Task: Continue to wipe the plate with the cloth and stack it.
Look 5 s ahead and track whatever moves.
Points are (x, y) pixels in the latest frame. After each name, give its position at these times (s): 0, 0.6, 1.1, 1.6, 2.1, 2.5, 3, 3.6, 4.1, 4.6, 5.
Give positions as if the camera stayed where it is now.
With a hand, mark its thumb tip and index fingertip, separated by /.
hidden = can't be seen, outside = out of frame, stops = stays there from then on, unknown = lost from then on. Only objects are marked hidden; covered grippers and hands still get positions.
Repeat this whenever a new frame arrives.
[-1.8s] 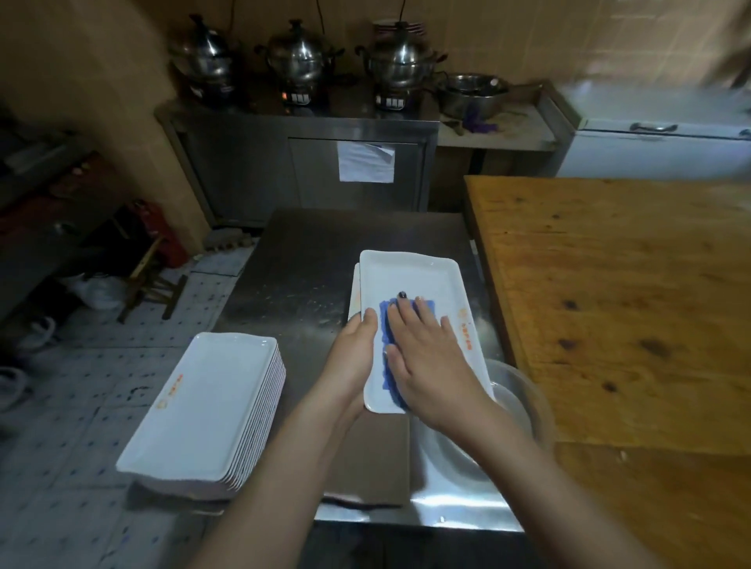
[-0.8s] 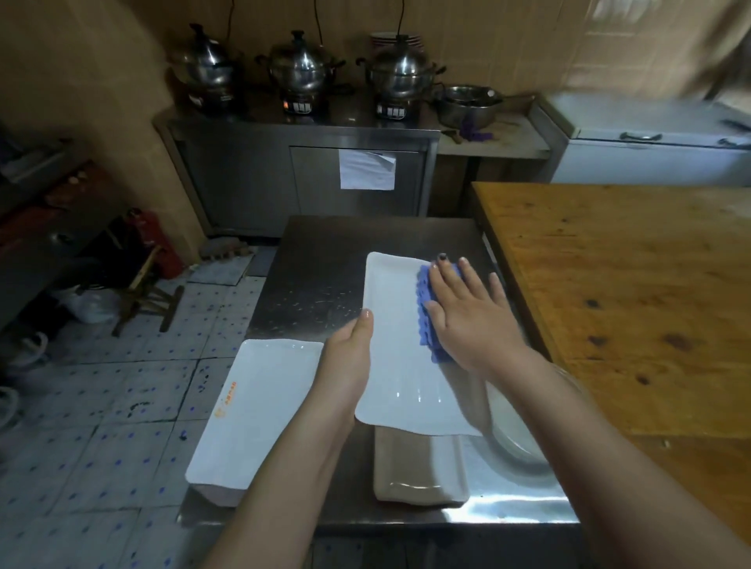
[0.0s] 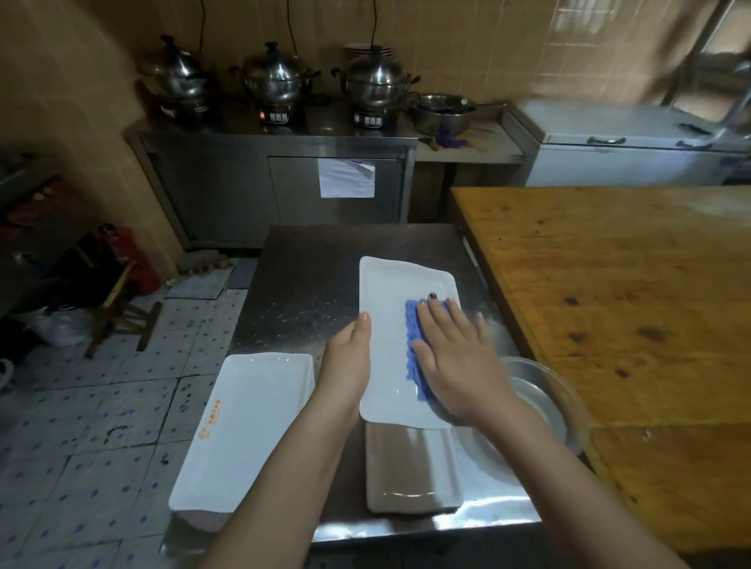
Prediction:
blue cloth: (421, 346) (397, 372) (441, 343) (431, 353) (412, 346) (403, 349) (405, 383) (442, 409) (437, 417) (425, 427) (436, 388)
white rectangular plate: (411, 343) (412, 333) (419, 361) (417, 355) (405, 338) (416, 361) (416, 364) (412, 423) (411, 440) (414, 441) (408, 453)
left hand: (361, 308)/(385, 326) (361, 310)/(387, 319) (369, 328)/(396, 341) (364, 316)/(389, 334) (349, 308)/(374, 323) (354, 326)/(379, 341) (361, 331)/(388, 345) (368, 395)/(386, 406) (368, 418)/(365, 436) (379, 421)/(368, 440) (372, 368)/(360, 389)
right hand: (420, 332)/(426, 292) (389, 371)/(386, 320) (438, 339)/(444, 298) (426, 353)/(430, 310) (401, 356)/(404, 307) (400, 353)/(401, 310) (407, 362)/(426, 324) (441, 378)/(435, 369) (430, 394)/(429, 392) (417, 402)/(419, 400) (431, 366)/(430, 370)

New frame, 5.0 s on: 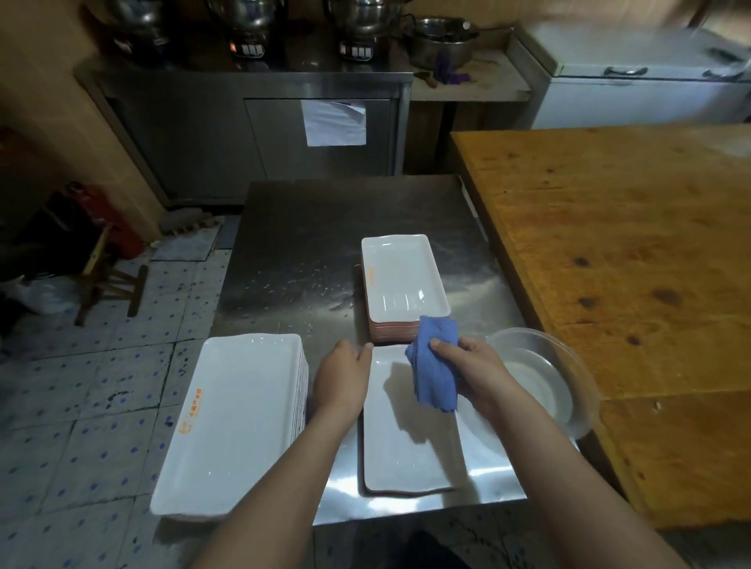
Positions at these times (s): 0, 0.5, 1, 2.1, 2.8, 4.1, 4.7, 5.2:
blue cloth: (434, 364) (434, 296) (453, 285) (580, 280) (443, 317) (432, 240) (408, 273) (428, 249)
white rectangular plate: (404, 277) (400, 274) (394, 268) (533, 266) (427, 285) (423, 275) (398, 257) (422, 291)
left hand: (365, 342)/(352, 365) (375, 275)/(361, 283) (347, 264)/(347, 274) (500, 254)/(492, 254) (392, 271)/(413, 276) (368, 237)/(396, 256) (343, 227)/(369, 240) (365, 252)/(393, 278)
right hand: (429, 341)/(427, 343) (428, 276)/(427, 284) (448, 267)/(446, 275) (584, 254)/(574, 257) (444, 292)/(457, 258) (433, 216)/(435, 183) (411, 270)/(408, 228) (430, 239)/(434, 206)

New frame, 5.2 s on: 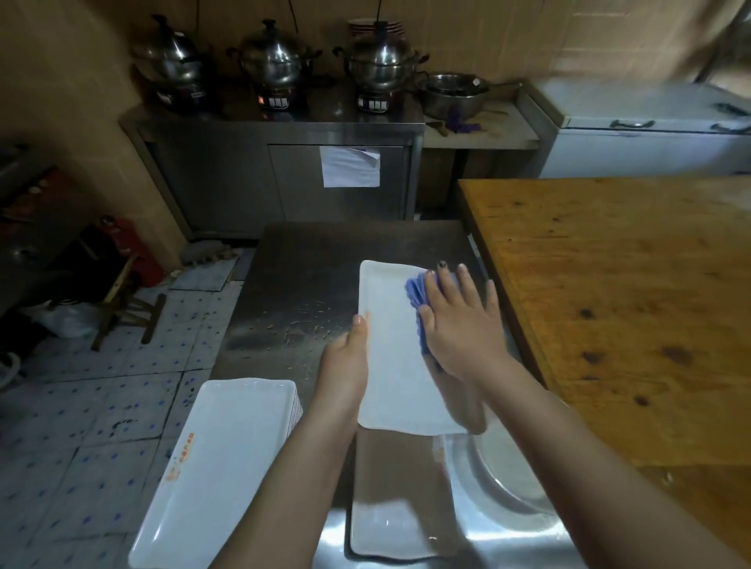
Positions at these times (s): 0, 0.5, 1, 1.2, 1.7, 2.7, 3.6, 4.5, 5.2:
blue cloth: (424, 307) (413, 345) (376, 446) (397, 474) (441, 468) (433, 419) (436, 332) (391, 387) (381, 368)
white rectangular plate: (417, 348) (405, 361) (377, 392) (387, 419) (408, 462) (404, 478) stops
white rectangular plate: (402, 329) (402, 329) (402, 329) (402, 329) (402, 329) (402, 329) (395, 323) (383, 370) (405, 432)
left hand: (358, 312)/(384, 338) (335, 335)/(365, 358) (307, 383)/(335, 403) (319, 408)/(347, 425) (358, 442)/(374, 465) (366, 380)/(352, 376) (354, 317)/(354, 327) (340, 342)/(358, 350) (333, 377)/(363, 387)
right hand: (425, 299)/(431, 265) (415, 336)/(422, 298) (390, 428)/(400, 388) (400, 447)/(406, 442) (441, 434)/(444, 433) (433, 392)/(435, 397) (434, 309)/(437, 314) (390, 356)/(396, 335) (383, 379)/(386, 331)

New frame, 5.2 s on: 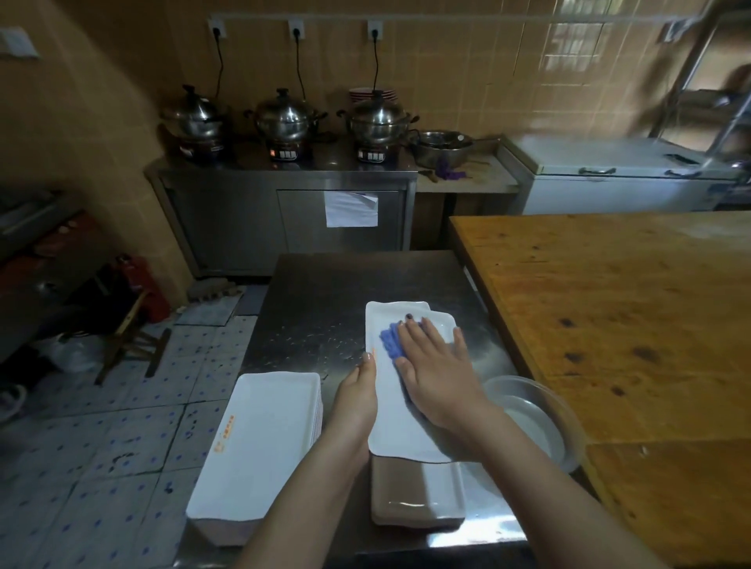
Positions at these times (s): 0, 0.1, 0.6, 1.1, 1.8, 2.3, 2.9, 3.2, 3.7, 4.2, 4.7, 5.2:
blue cloth: (397, 345) (419, 340) (398, 316) (438, 325) (377, 353) (415, 348) (411, 326) (400, 345) (403, 367) (420, 394) (441, 417) (442, 436)
white rectangular plate: (420, 382) (422, 377) (450, 363) (434, 366) (411, 348) (402, 350) (417, 355) (425, 362) (420, 361) (420, 378) (412, 432) (414, 454)
left hand: (361, 347)/(384, 358) (362, 344)/(386, 359) (398, 332)/(417, 337) (379, 337)/(403, 356) (353, 325)/(380, 338) (354, 325)/(375, 338) (365, 327)/(389, 346) (372, 334)/(396, 350) (366, 336)/(391, 351) (367, 350)/(394, 367) (369, 401)/(385, 413) (372, 424)/(373, 447)
right hand: (399, 352)/(400, 317) (420, 345)/(426, 311) (399, 319)/(394, 285) (439, 324)/(443, 293) (375, 357)/(374, 317) (421, 338)/(424, 305) (414, 326)/(418, 294) (398, 353)/(398, 319) (402, 350)/(397, 324) (413, 373)/(429, 338) (437, 391)/(428, 384) (433, 417)/(432, 417)

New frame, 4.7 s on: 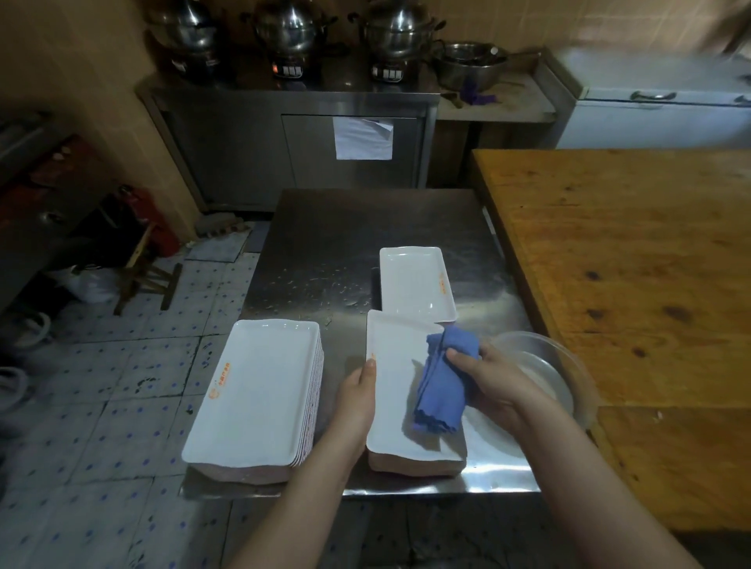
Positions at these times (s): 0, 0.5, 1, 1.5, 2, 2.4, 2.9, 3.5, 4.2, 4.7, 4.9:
blue cloth: (445, 379) (445, 396) (437, 401) (442, 366) (454, 311) (463, 303) (466, 296) (409, 345) (424, 353) (449, 340) (423, 333)
white rectangular plate: (414, 386) (415, 406) (418, 406) (410, 420) stops
white rectangular plate: (417, 283) (417, 283) (417, 283) (417, 283) (418, 278) (412, 275) (405, 268) (387, 311) (407, 322) (448, 327) (464, 321)
left hand: (369, 357)/(386, 368) (372, 378)/(373, 400) (380, 379)/(374, 403) (380, 327)/(373, 340) (390, 289)/(380, 292) (370, 279)/(371, 286) (365, 273)/(369, 281) (353, 295)/(373, 304) (354, 293)/(385, 320) (382, 292)/(414, 320) (393, 299)/(408, 313)
right hand: (443, 352)/(433, 344) (437, 376)/(436, 375) (428, 379)/(430, 381) (431, 347)/(432, 348) (445, 294)/(444, 300) (456, 284)/(458, 289) (458, 274)/(453, 280) (396, 318)/(417, 280) (426, 340)/(419, 297) (438, 336)/(437, 291) (420, 328)/(404, 289)

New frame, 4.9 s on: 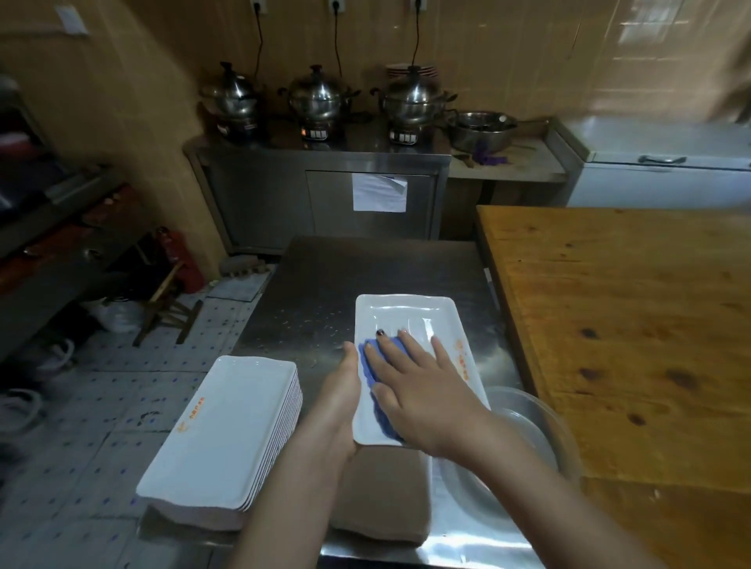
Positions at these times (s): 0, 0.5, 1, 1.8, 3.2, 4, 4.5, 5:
blue cloth: (381, 378) (437, 318) (374, 365) (393, 299) (415, 326) (382, 403) (400, 425) (412, 438)
white rectangular plate: (417, 367) (424, 350) (405, 342) (416, 354) (400, 340) (363, 379) (370, 443) (380, 453)
left hand: (357, 342)/(376, 358) (363, 321)/(388, 347) (344, 316)/(376, 339) (356, 319)/(384, 347) (344, 308)/(373, 337) (318, 347)/(345, 368) (335, 407)/(353, 429) (344, 427)/(349, 449)
right hand: (377, 373)/(367, 332) (433, 304)/(434, 273) (375, 364)/(372, 315) (391, 295)/(391, 258) (415, 326)/(422, 284) (382, 384)/(400, 370) (402, 396)/(401, 405) (407, 415)/(411, 418)

